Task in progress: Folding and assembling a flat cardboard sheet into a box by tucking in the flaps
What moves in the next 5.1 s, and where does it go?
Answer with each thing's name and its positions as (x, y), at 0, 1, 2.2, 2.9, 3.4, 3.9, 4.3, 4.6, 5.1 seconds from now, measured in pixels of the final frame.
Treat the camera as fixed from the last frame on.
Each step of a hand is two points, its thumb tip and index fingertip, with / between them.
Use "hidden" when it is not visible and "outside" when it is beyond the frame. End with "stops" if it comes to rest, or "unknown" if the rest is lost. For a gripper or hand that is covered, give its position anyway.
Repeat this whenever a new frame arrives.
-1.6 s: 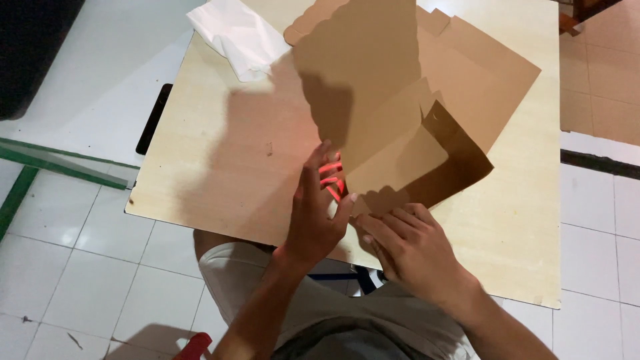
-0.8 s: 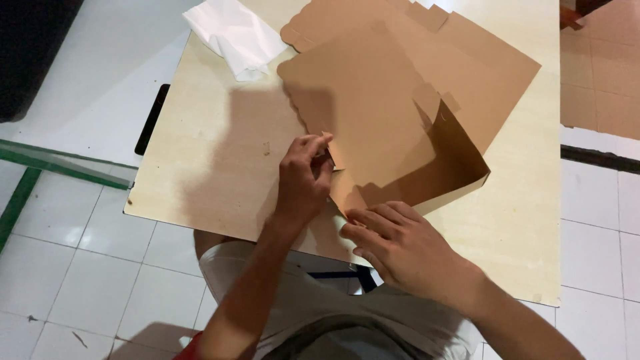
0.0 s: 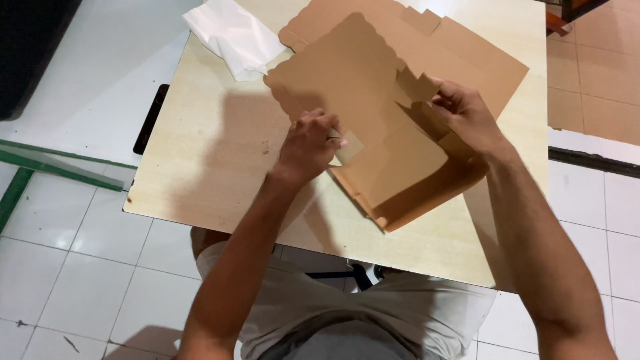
brown cardboard box with scalloped lid: (378, 135) (375, 137) (395, 135) (418, 157) (425, 161) (466, 176) (488, 181) (473, 183) (468, 183)
left hand: (339, 142)/(336, 138) (309, 143)/(331, 143) (352, 189)/(350, 188) (354, 192)/(350, 191) (369, 206)/(365, 206) (409, 217)/(406, 218) (415, 217)/(410, 217) (414, 218)/(408, 216) (408, 229)/(410, 228)
right hand: (431, 108)/(420, 89) (460, 96)/(425, 88) (374, 188)/(376, 182) (384, 211)/(375, 208) (389, 209)/(383, 202) (415, 217)/(411, 199) (433, 213)/(437, 217) (439, 214)/(430, 217) (433, 221)/(437, 219)

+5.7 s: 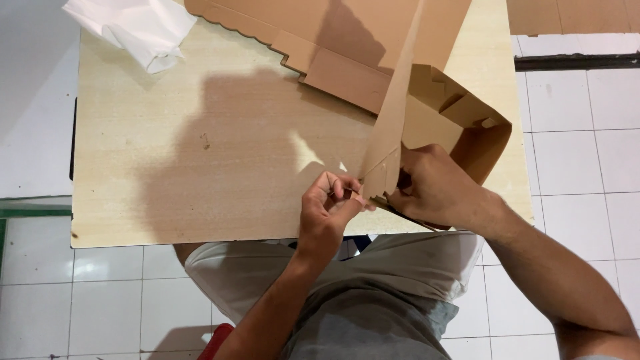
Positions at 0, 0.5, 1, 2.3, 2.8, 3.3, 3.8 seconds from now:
left hand: (362, 199)/(342, 200) (363, 199)/(343, 202) (364, 197)/(343, 205) (364, 198)/(346, 201) (365, 198)/(347, 202) (367, 198)/(349, 200) (369, 203)/(360, 193)
right hand: (389, 192)/(396, 189) (386, 196)/(388, 198) (380, 194)/(380, 193) (376, 186)/(385, 193) (385, 188)/(387, 190) (374, 192)/(376, 194) (377, 190)/(359, 190)

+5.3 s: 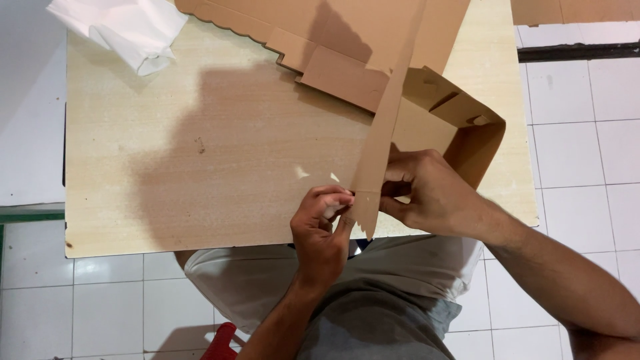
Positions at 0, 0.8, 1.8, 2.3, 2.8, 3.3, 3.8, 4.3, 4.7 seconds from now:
brown cardboard box with scalloped lid: (416, 138) (416, 143) (418, 151) (416, 150) (416, 149) (414, 150) stops
left hand: (354, 204)/(351, 200) (347, 198)/(348, 211) (345, 197)/(348, 211) (350, 200)/(353, 215) (342, 197)/(349, 213) (345, 201)/(352, 215) (350, 211)/(350, 213) (348, 206)/(347, 216) (355, 203)/(348, 213)
right hand: (365, 198)/(377, 206) (365, 214)/(380, 214) (379, 216)/(390, 217) (366, 213)/(372, 218) (369, 209)/(391, 221) (364, 213)/(373, 218) (360, 223)/(357, 220) (365, 222)/(368, 230) (359, 212)/(360, 220)

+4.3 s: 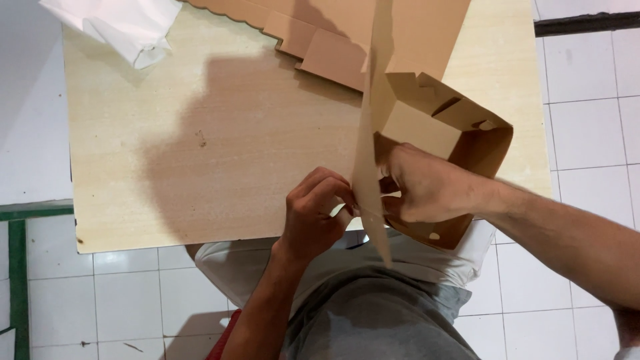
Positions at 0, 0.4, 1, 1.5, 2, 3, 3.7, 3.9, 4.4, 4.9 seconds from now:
brown cardboard box with scalloped lid: (410, 138) (413, 137) (406, 136) (399, 134) (399, 138) (406, 147) (407, 148) (406, 149) (403, 150) (394, 144)
left hand: (351, 198)/(349, 209) (358, 195)/(351, 206) (346, 196)/(350, 212) (349, 215)/(357, 196) (345, 208)/(355, 207) (344, 209)/(356, 210) (347, 214)/(356, 207) (341, 210)/(349, 203) stops
right hand: (367, 215)/(371, 223) (361, 204)/(362, 213) (361, 205)/(358, 217) (374, 194)/(350, 201) (375, 203)/(360, 202) (359, 209)/(361, 202) (353, 200)/(352, 215) (349, 198)/(357, 218) (346, 200)/(354, 216) (340, 211)/(346, 209)

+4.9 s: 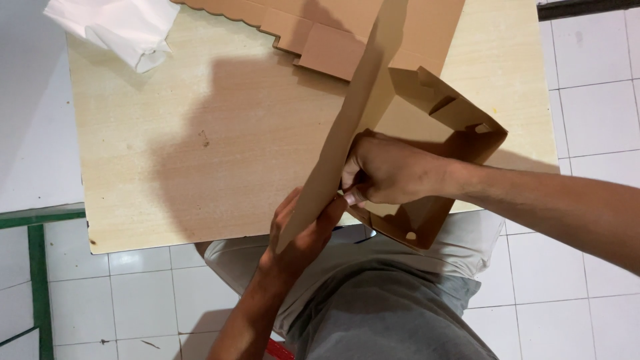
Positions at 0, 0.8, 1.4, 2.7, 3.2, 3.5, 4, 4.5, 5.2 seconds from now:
brown cardboard box with scalloped lid: (395, 135) (377, 134) (381, 142) (375, 133) (381, 137) (374, 136) (360, 136) (321, 125) (279, 129)
left hand: (341, 200)/(350, 198) (321, 205)/(339, 198) (325, 196)/(333, 204) (326, 203)/(343, 186) (327, 200)/(348, 186) (331, 192)/(339, 191) (301, 197)/(321, 180) (248, 172)/(233, 144) (365, 220)/(333, 181)
right hand: (343, 205)/(349, 202) (355, 205)/(354, 202) (407, 240)/(420, 232) (421, 207)/(414, 210) (415, 215)/(408, 207) (439, 223)/(403, 210) (388, 231)/(378, 219) (426, 169)/(422, 135) (399, 120)/(418, 69)

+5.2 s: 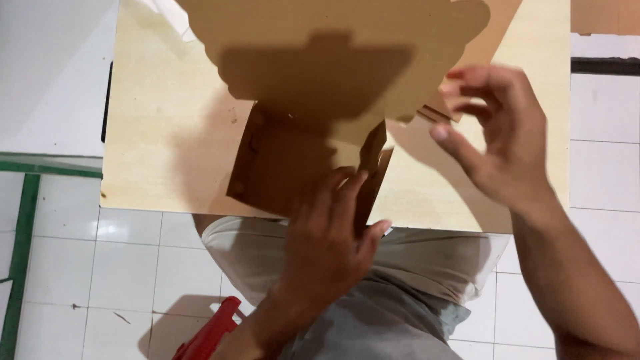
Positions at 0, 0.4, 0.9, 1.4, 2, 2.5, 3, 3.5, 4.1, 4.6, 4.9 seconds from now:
brown cardboard box with scalloped lid: (320, 115) (318, 114) (291, 107) (308, 101) (308, 95) (284, 97) (284, 102) (293, 110) (290, 119) (296, 116) (298, 113)
left hand: (384, 217)/(362, 174) (317, 205)/(331, 179) (296, 172)/(302, 167) (312, 171)/(310, 180) (330, 147)/(336, 135) (336, 147)/(325, 147) (338, 147)/(327, 138) (349, 148)/(339, 146) (349, 149)/(340, 155) (355, 149)/(344, 156) (355, 160)/(346, 146)
right hand: (435, 128)/(462, 82) (398, 125)/(406, 101) (376, 155)/(397, 142) (332, 174)/(341, 172) (350, 166)/(353, 181) (355, 155)/(357, 174) (352, 155)/(352, 171) (350, 158)/(354, 169) (356, 162)/(366, 176) (361, 157)/(367, 179) (364, 158)/(369, 178)

